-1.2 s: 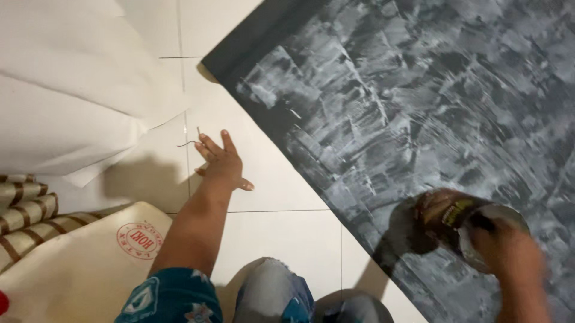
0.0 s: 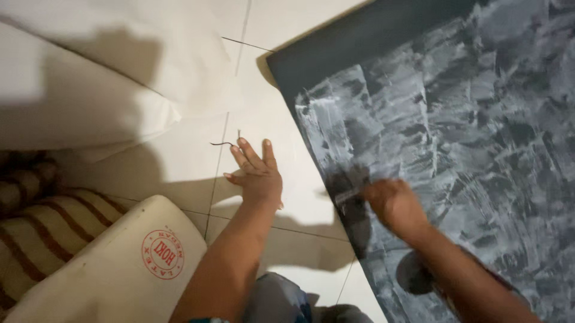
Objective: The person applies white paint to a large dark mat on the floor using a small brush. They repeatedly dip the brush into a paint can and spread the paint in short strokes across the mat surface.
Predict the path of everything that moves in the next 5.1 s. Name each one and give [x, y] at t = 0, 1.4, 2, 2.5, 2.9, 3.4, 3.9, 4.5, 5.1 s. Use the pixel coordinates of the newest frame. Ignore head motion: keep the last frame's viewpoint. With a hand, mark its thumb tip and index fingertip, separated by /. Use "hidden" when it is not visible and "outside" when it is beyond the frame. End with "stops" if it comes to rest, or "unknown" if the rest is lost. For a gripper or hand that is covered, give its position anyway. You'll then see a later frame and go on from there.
small flat black paint spreader: [349, 196] outside outside outside outside outside outside outside outside
left hand: [283, 204]/[263, 139] [298, 301]/[306, 276] [297, 318]/[285, 303] [290, 314]/[287, 319] outside outside outside outside outside
right hand: [369, 191]/[360, 188] outside outside outside outside outside outside outside outside

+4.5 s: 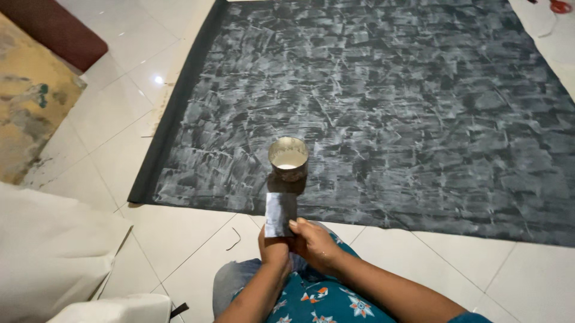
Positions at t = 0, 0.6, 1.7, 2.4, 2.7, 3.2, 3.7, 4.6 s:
small flat black paint spreader: [281, 214] [275, 223] [298, 205] [314, 185] [299, 188] [311, 203] [327, 186] [318, 193]
left hand: [279, 220]/[284, 218] [270, 226]/[276, 226] [248, 234]/[258, 244] [284, 253]/[282, 250] [296, 225]/[303, 228] [298, 241]/[307, 233] [261, 216]/[270, 218] [227, 258]/[223, 271]
right hand: [294, 222]/[281, 224] [290, 229]/[281, 234] [308, 214]/[299, 216] [326, 194]/[308, 194] [313, 195]/[292, 198] [322, 208]/[288, 211] [343, 197]/[324, 195] [327, 204]/[324, 209]

